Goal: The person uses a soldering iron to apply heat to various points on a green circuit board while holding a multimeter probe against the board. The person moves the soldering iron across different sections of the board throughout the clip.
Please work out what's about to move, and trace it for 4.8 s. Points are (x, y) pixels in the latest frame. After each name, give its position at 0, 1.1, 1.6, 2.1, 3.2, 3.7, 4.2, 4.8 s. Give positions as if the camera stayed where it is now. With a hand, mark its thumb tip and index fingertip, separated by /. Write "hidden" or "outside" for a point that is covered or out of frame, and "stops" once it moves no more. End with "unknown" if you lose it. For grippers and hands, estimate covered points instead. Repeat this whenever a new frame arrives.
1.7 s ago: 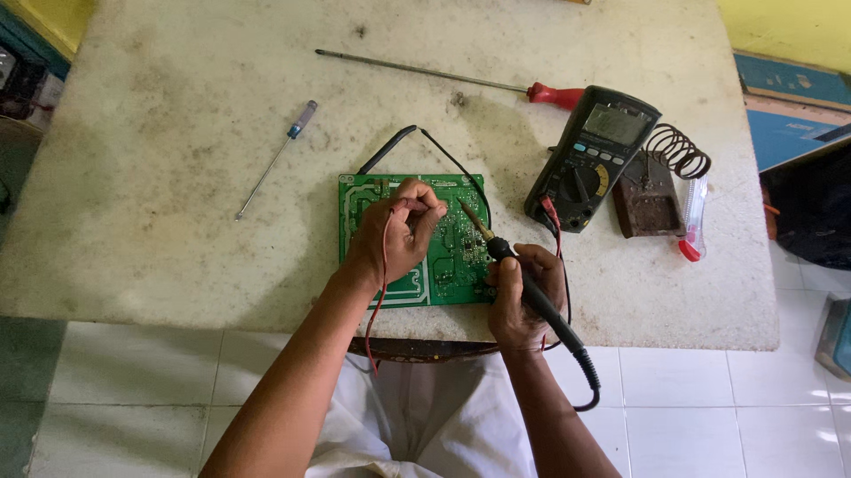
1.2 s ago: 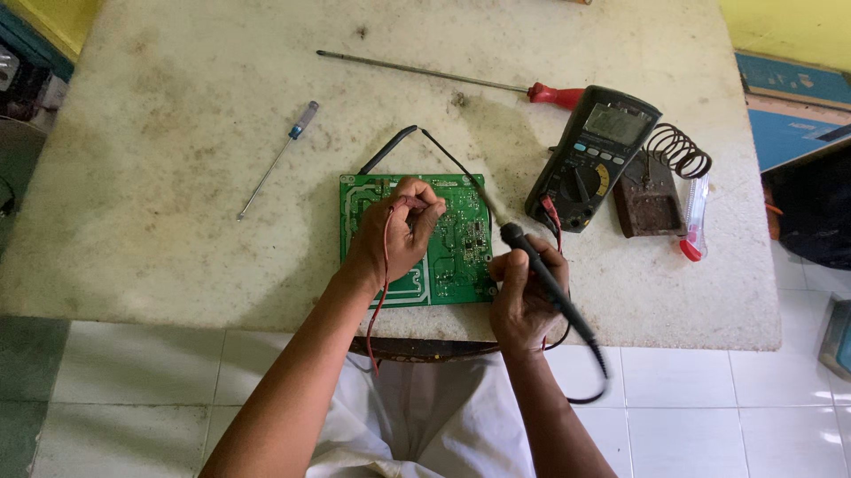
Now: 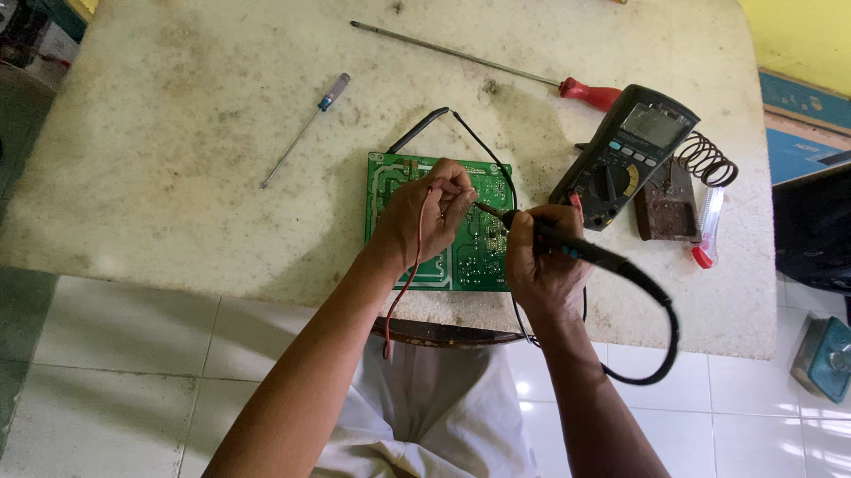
black soldering iron: (565, 242) (556, 254) (555, 256) (554, 256) (565, 284) (561, 282) (564, 282) (560, 272)
red multimeter probe: (448, 186) (422, 170) (423, 172) (424, 172) (453, 195) (450, 194) (451, 192) (441, 181)
left hand: (471, 191)/(466, 191) (448, 165)/(440, 163) (450, 165)/(442, 165) (449, 167)/(443, 166) (482, 201)/(469, 199) (478, 201)/(465, 199) (478, 197)/(468, 196) (469, 183)/(456, 180)
right hand: (528, 211)/(532, 217) (521, 223)/(524, 226) (521, 223)/(524, 226) (522, 225)/(525, 226) (550, 263)/(545, 255) (545, 261)/(541, 254) (546, 255)/(539, 251) (544, 248)/(534, 251)

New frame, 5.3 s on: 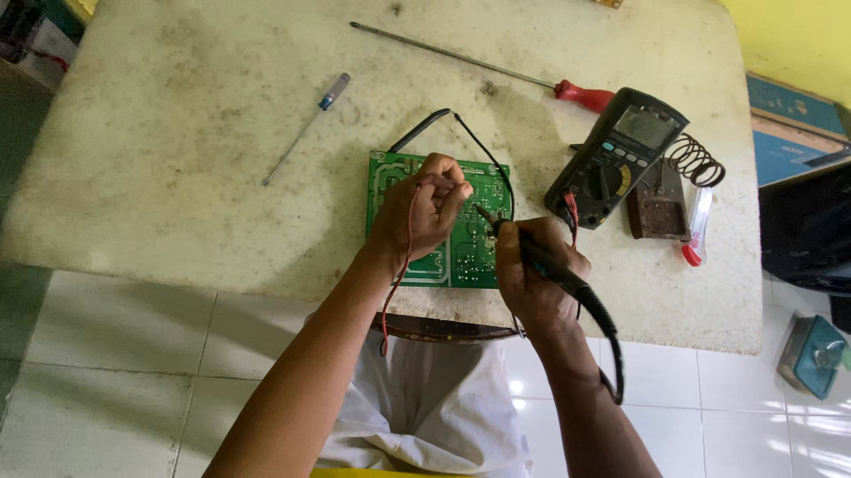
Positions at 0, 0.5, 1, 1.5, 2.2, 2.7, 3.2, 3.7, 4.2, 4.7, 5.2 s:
black soldering iron: (543, 259) (550, 258) (548, 274) (541, 291) (535, 295) (533, 293) (531, 292) (529, 293) (531, 293) (531, 294) (536, 282)
right hand: (510, 224)/(512, 235) (524, 226)/(521, 234) (533, 250)/(530, 244) (528, 260)/(527, 254) (525, 265)/(522, 262) (526, 261)/(521, 260) (524, 265)/(520, 263) (523, 266)/(518, 263) (523, 263)/(517, 262) (525, 265)/(520, 262) (532, 248)/(521, 261)

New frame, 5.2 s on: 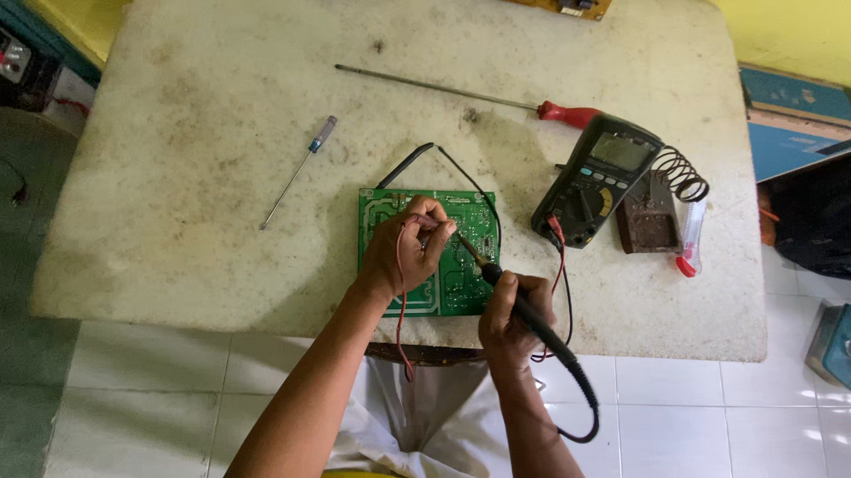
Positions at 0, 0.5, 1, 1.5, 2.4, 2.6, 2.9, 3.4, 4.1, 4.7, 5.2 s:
black soldering iron: (521, 309) (528, 302) (529, 303) (525, 305) (529, 301) (526, 301) (526, 302) (525, 302) (526, 294) (522, 269) (548, 297)
right hand: (516, 277)/(507, 289) (522, 269)/(513, 285) (518, 269)/(511, 284) (519, 271)/(512, 286) (517, 271)/(511, 284) (519, 271)/(511, 285) (515, 272)/(508, 287) (513, 271)/(506, 285) (514, 273)/(517, 250) (501, 251)/(509, 223) (535, 279)/(541, 259)

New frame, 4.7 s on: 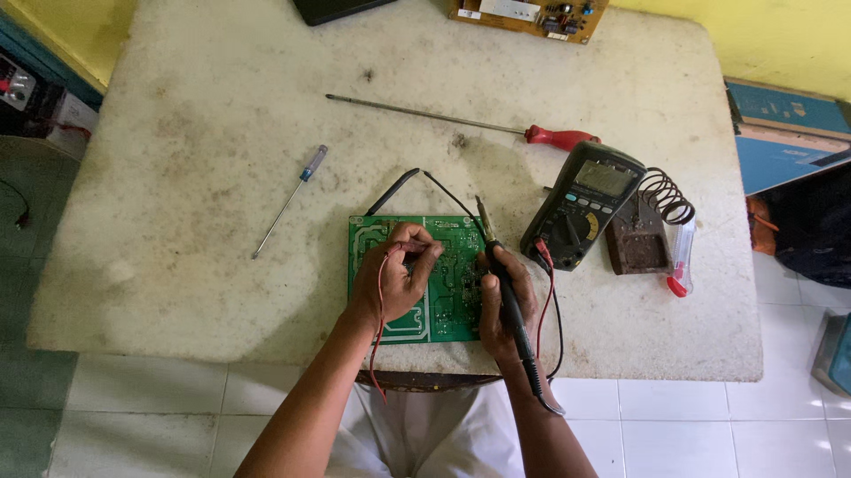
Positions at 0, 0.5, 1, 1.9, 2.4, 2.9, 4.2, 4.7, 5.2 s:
black soldering iron: (509, 295) (536, 321) (547, 306) (543, 286) (547, 285) (549, 287) (557, 279) stops
right hand: (488, 276)/(496, 249) (522, 304)/(529, 283) (522, 284)/(522, 278) (502, 256)/(500, 261) (507, 257)/(504, 261) (507, 260)/(506, 256) (512, 261)/(507, 260) stops

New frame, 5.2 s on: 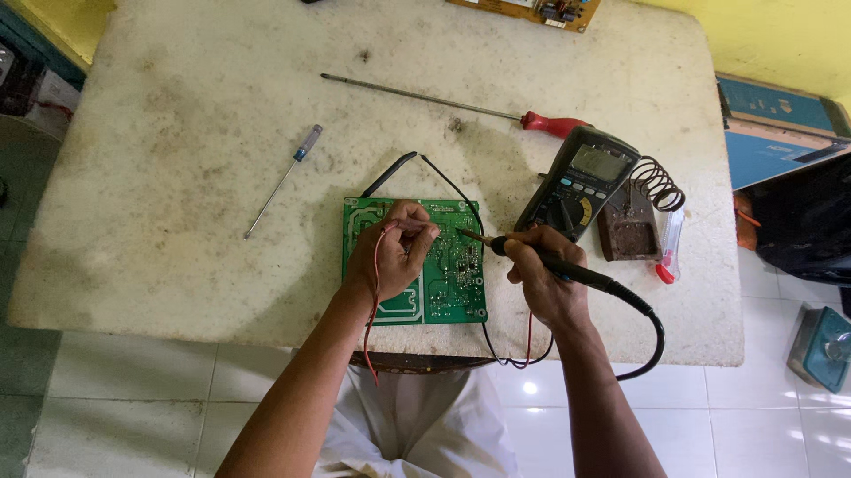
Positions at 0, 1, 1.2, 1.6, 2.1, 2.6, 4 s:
black soldering iron: (552, 263) (541, 287) (544, 290) (537, 288) (538, 288) (538, 288) (564, 255)
right hand: (511, 243)/(504, 239) (513, 260)/(510, 252) (516, 264)/(513, 256) (511, 261)/(509, 255) (508, 259)/(505, 257) (508, 261)/(505, 257) (533, 229)/(524, 241)

